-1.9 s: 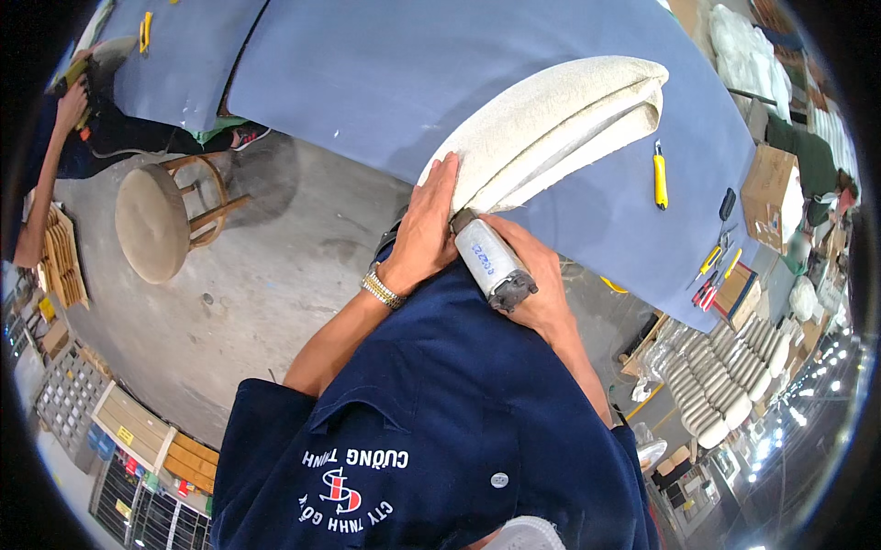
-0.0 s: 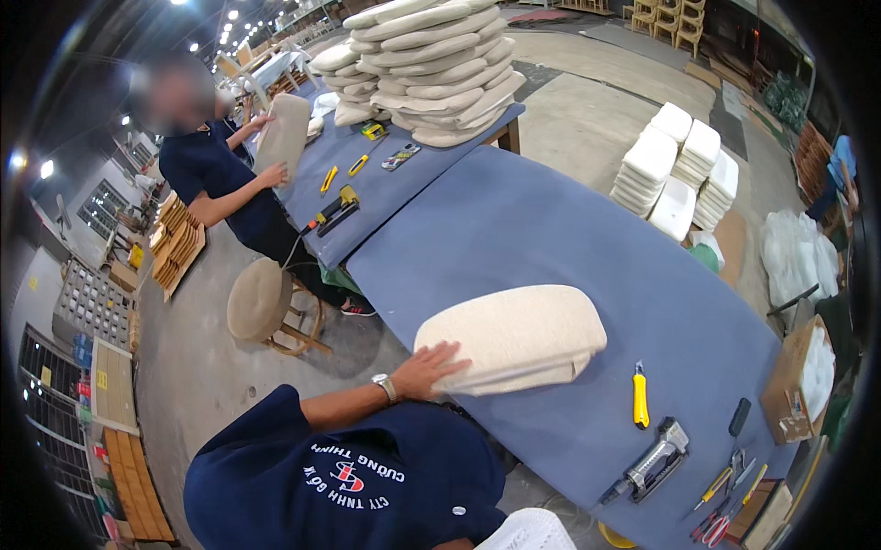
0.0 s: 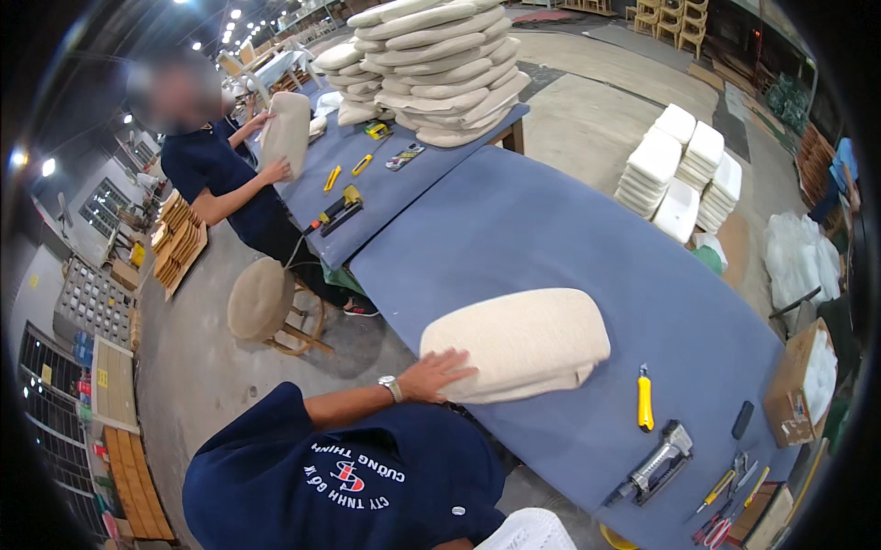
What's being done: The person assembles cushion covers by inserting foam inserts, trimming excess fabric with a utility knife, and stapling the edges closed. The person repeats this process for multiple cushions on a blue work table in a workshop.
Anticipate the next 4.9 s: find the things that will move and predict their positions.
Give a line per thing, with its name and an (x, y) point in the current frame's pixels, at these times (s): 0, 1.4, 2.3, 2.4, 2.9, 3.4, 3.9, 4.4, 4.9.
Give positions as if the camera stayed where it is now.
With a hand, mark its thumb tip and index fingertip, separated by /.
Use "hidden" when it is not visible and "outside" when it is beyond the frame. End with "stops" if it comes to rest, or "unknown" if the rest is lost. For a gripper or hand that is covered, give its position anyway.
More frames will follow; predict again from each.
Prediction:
cream fabric-covered cushion: (518, 344) (519, 345) (515, 333) (549, 349) (550, 354) (555, 351) (568, 345) (566, 348) (578, 350)
large yellow utility knife: (644, 400) (644, 400) (644, 400) (644, 400) (644, 400) (632, 396) (641, 315) (609, 297) (619, 291)
left hand: (445, 390)/(473, 364) (494, 321)/(480, 305) (488, 402)/(489, 379) (490, 414)/(497, 395) (536, 338)/(536, 314) (576, 263)/(564, 252) (590, 263)/(577, 260) (577, 259)/(575, 268) (591, 260)/(587, 269)
right hand: (514, 442)/(504, 443) (498, 489)/(491, 489) (575, 340)/(565, 290) (571, 358)/(552, 327) (611, 380)/(625, 359) (627, 391)/(630, 390) (637, 300)/(632, 307) (598, 280)/(605, 289) (605, 274)/(613, 279)

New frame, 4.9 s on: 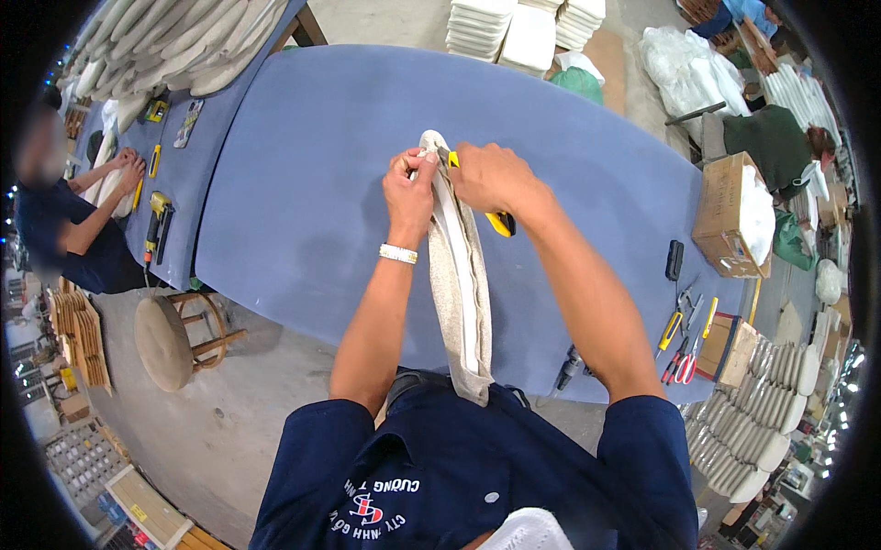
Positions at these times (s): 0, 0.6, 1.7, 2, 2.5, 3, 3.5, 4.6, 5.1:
cream fabric-covered cushion: (458, 268) (460, 270) (432, 256) (431, 261) (429, 264) (433, 268) (440, 270) (422, 255) (409, 245)
large yellow utility knife: (482, 195) (489, 209) (502, 276) (510, 268) (502, 270) (494, 271) (496, 271) (493, 375) (494, 376)
thin cream fabric strip: hidden hidden (421, 202) (402, 186) (446, 198) (442, 205) (447, 204) (441, 313) (422, 259)
left hand: (433, 155)/(432, 167) (430, 153)/(427, 162) (390, 179)/(389, 187) (422, 197)/(409, 214) (449, 183)/(444, 187) (436, 172)/(442, 186) (447, 171)/(449, 186) (441, 240)/(432, 247) (470, 296)/(437, 316)
right hand: (457, 173)/(471, 170) (458, 191)/(471, 176) (481, 254)/(490, 239) (491, 242)/(500, 239) (481, 238)/(491, 240) (470, 245)/(478, 241) (473, 253)/(483, 245) (480, 359)/(489, 344) (481, 358)/(490, 348)

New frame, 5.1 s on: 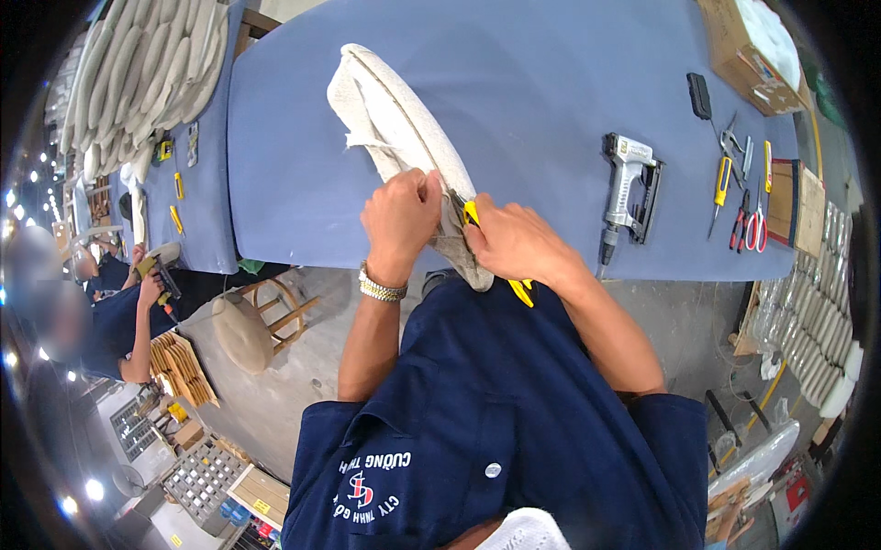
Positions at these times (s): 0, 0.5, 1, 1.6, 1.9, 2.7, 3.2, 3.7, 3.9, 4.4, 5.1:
cream fabric-covered cushion: (406, 154) (410, 156) (417, 147) (444, 141) (443, 132) (427, 137) (418, 141) (418, 141) (408, 142) (417, 166) (395, 184)
large yellow utility knife: (497, 250) (499, 253) (508, 254) (537, 293) (541, 302) (559, 175) (568, 189) stops
thin cream fabric strip: (377, 148) (392, 154) (444, 186) (456, 199) (442, 184) (430, 162) (531, 224) (499, 233) (464, 251) (574, 315) (575, 378)
left hand: (439, 168)/(417, 199) (438, 167)/(421, 188) (443, 151)/(453, 176) (455, 143)/(462, 172) (453, 141)/(454, 175) (450, 166)/(439, 180) (535, 260)/(544, 248) (490, 259)/(475, 257) (474, 259)/(459, 258) (445, 262)/(443, 260) (432, 243)/(438, 221)
right hand: (472, 231)/(487, 221) (475, 232)/(490, 221) (480, 234)/(496, 222) (505, 274)/(524, 265) (512, 287)/(530, 276) (551, 191)/(550, 148) (535, 235)/(537, 200) (490, 255)/(508, 219) (468, 260)/(466, 235) (572, 334)/(580, 330) (569, 368)/(566, 369)

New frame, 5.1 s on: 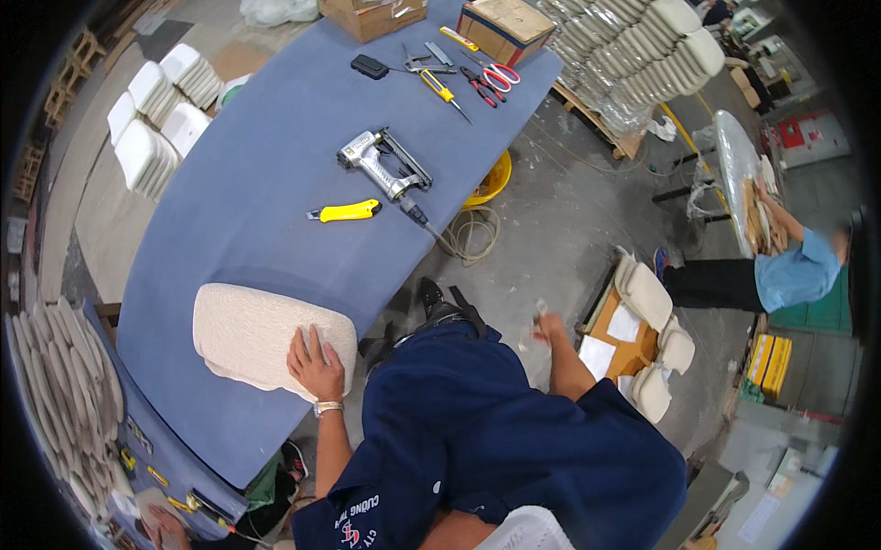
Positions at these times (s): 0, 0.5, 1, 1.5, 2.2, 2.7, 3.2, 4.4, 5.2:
cream fabric-covered cushion: (273, 340) (269, 322) (272, 291) (247, 277) (243, 328) (246, 307) (269, 305) (234, 329) (247, 249)
left hand: (322, 345)/(308, 327) (326, 342)/(297, 337) (308, 339)/(286, 325) (232, 400)/(220, 404) (243, 401)/(227, 404) (179, 377)/(185, 364) (254, 380)/(235, 377) (216, 401)/(204, 375) (257, 298)/(256, 284)
right hand: (526, 315)/(527, 319) (470, 175)/(463, 181) (292, 268)/(299, 265) (242, 295)/(237, 265) (264, 304)/(248, 274) (275, 267)/(264, 247) (239, 231)/(249, 230) (239, 280)/(254, 282) (282, 271)/(271, 258)

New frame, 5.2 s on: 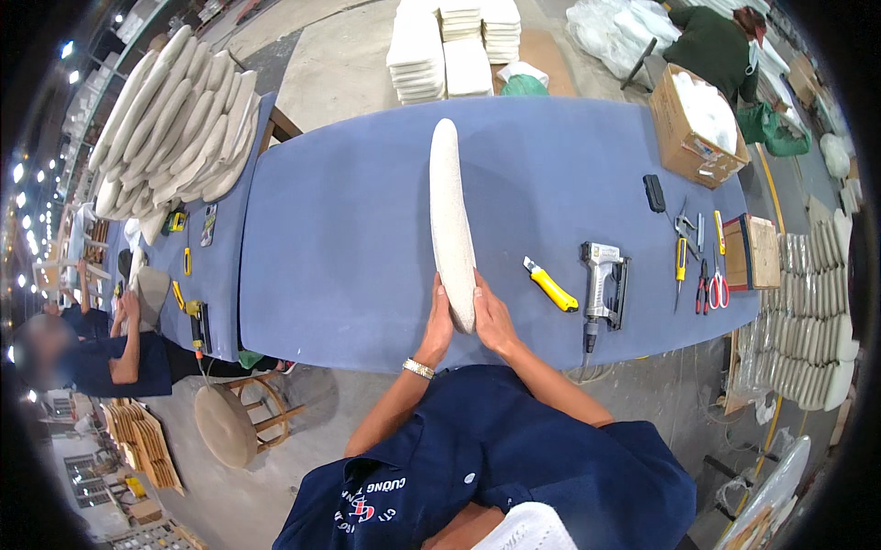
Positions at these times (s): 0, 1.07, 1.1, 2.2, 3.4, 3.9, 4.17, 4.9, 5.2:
cream fabric-covered cushion: (452, 224) (428, 195) (428, 196) (429, 228) (405, 282) (374, 246) (367, 233) (390, 206) (403, 200)
left hand: (439, 281)/(442, 265) (432, 195)/(432, 185) (437, 202)/(435, 190) (417, 216)/(425, 207) (467, 169)/(478, 143) (368, 99)/(391, 113) (321, 108)/(342, 117) (342, 82)/(367, 100) (352, 78)/(373, 96)
right hand: (477, 286)/(474, 263) (453, 133)/(455, 119) (455, 139)/(458, 124) (441, 241)/(456, 220) (455, 115)/(421, 111) (456, 209)/(448, 214) (438, 214)/(423, 190) (418, 187)/(419, 176) (417, 154)/(416, 137)

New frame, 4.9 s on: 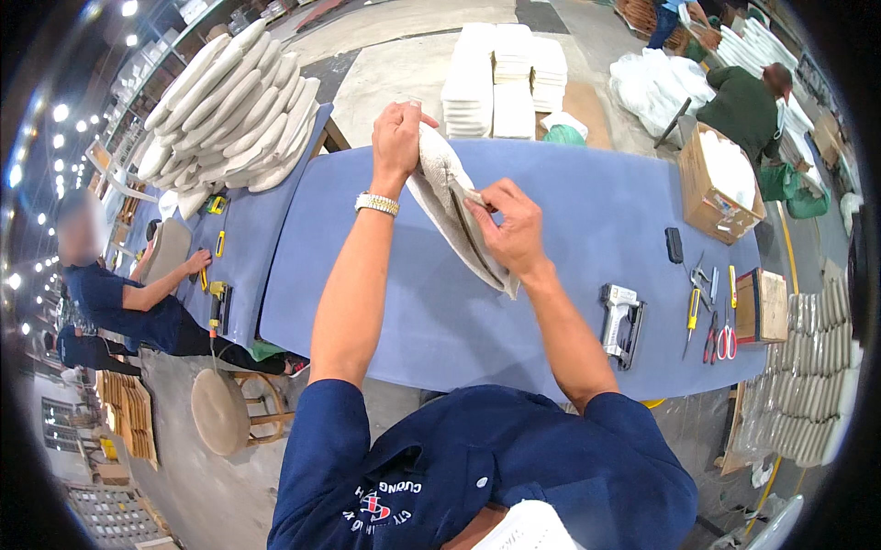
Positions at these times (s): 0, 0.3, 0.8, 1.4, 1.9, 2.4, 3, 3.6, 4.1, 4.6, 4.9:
cream fabric-covered cushion: (454, 206) (465, 204) (424, 237) (459, 350) (503, 338) (540, 328) (512, 315) (505, 330) (491, 337) (446, 356) (470, 336)
large yellow utility knife: (582, 318) (582, 318) (582, 318) (582, 318) (582, 318) (582, 318) (582, 318) (582, 318) (568, 317) (633, 309) (664, 315)
left hand: (414, 104)/(431, 124) (423, 101)/(436, 122) (337, 173)/(348, 158) (352, 397)/(364, 404) (514, 321)/(513, 298) (521, 316)/(523, 314) (539, 352)/(545, 337) (475, 515)/(569, 451) outside/(595, 457) (527, 346)/(519, 293) (498, 286)/(496, 283)
right hand: (469, 205)/(470, 196) (473, 175)/(474, 161) (528, 228)/(521, 225) (523, 280)/(513, 279) (536, 291)/(521, 288) (546, 303)/(530, 298) (558, 308)/(540, 303) (558, 313)/(542, 307) (568, 331)/(579, 315) (625, 323)/(636, 319) (655, 319)/(668, 316)

